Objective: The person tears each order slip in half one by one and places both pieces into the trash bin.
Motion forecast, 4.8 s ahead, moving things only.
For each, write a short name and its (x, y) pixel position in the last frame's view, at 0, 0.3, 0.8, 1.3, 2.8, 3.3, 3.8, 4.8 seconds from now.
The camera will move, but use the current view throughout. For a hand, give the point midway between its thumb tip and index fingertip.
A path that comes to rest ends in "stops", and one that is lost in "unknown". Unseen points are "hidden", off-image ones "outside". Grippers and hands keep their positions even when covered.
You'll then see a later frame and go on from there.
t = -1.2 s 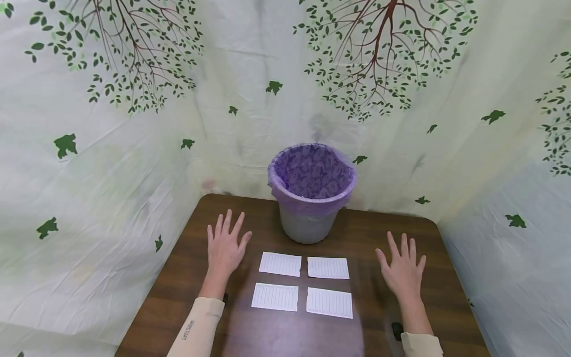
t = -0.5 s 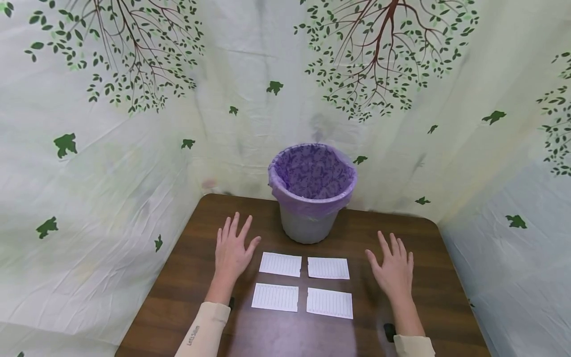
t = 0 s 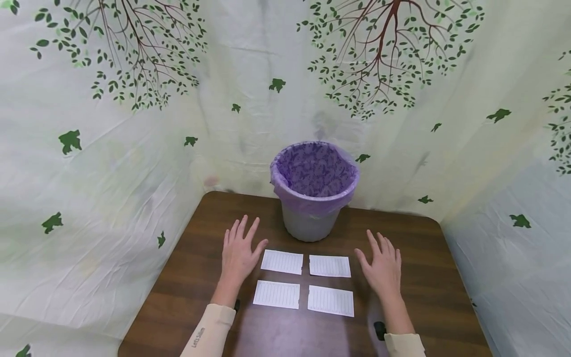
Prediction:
left hand: (255, 229) (259, 232) (266, 237) (269, 242) (275, 249) (277, 255) stops
right hand: (354, 240) (347, 240) (338, 239) (324, 242) (297, 250) (292, 252) (287, 257) (284, 258)

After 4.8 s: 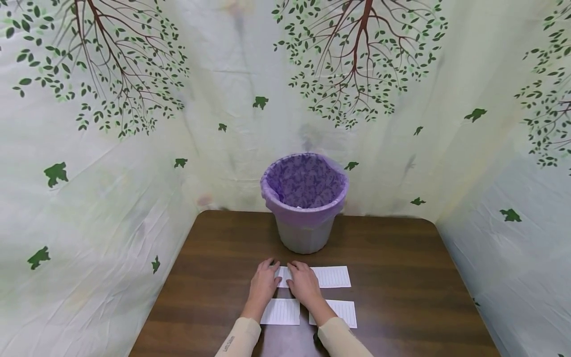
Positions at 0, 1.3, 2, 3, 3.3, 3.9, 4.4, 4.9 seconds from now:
white lined order slip: (284, 277) (283, 279) (287, 272) (297, 264) (302, 262) (307, 262) stops
left hand: (272, 270) (274, 270) (281, 262) (294, 253) (298, 250) (302, 252) stops
right hand: (280, 271) (279, 271) (284, 263) (297, 255) (301, 252) (303, 253) stops

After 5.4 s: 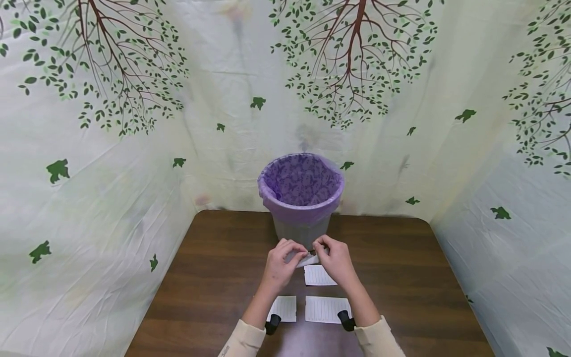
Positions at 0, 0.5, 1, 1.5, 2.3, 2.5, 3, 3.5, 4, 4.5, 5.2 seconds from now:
white lined order slip: (307, 261) (304, 259) (300, 261) (299, 249) (297, 201) (297, 194) (297, 189) (303, 200) hidden hidden hidden
left hand: (299, 252) (295, 251) (292, 249) (289, 237) (286, 189) (286, 181) (287, 176) (287, 176) (287, 184) (286, 205) (276, 241)
right hand: (306, 246) (313, 244) (317, 243) (316, 232) (308, 195) (306, 191) (304, 190) (304, 191) (305, 194) (301, 205) (294, 237)

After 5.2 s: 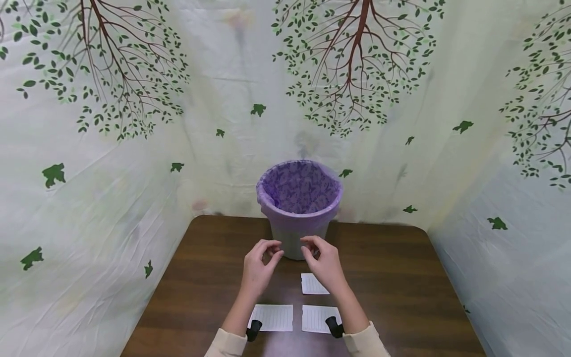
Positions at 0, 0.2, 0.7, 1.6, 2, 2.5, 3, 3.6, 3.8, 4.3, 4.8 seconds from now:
left hand: (274, 248) (272, 259) (266, 277) (262, 294) (261, 299) (264, 305) (264, 308) stops
right hand: (293, 244) (292, 254) (286, 274) (276, 293) (271, 300) (271, 303) (271, 307) stops

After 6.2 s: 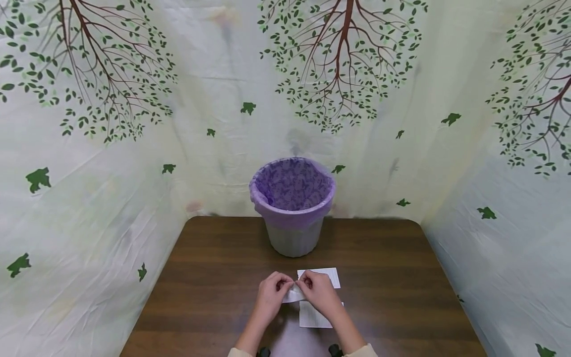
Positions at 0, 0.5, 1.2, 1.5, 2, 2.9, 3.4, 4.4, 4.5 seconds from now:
white lined order slip: (294, 293) (302, 279) (301, 271) (301, 271) (301, 271) (296, 267) (295, 266) (286, 264) (285, 264)
left hand: (284, 282) (292, 269) (291, 261) (291, 261) (290, 261) (285, 256) (280, 256) (270, 253) (269, 253)
right hand: (291, 283) (297, 270) (296, 261) (298, 260) (299, 259) (302, 258) (304, 256) (314, 254) (315, 253)

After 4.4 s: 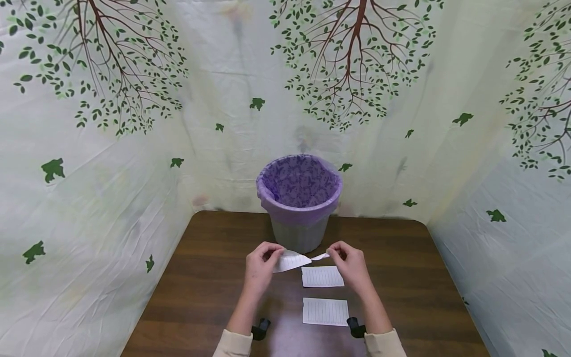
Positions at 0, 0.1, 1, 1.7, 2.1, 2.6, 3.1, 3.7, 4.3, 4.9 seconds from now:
white lined order slip: (292, 261) (291, 261) (290, 249) (295, 207) (299, 190) (302, 196) (299, 207) hidden hidden hidden
left hand: (276, 249) (275, 249) (273, 238) (277, 198) (281, 182) (285, 189) (285, 190) (288, 200) (292, 219) (297, 236)
right hand: (320, 251) (321, 251) (321, 241) (318, 205) (315, 192) (311, 196) (308, 197) (311, 200) (320, 220) (324, 237)

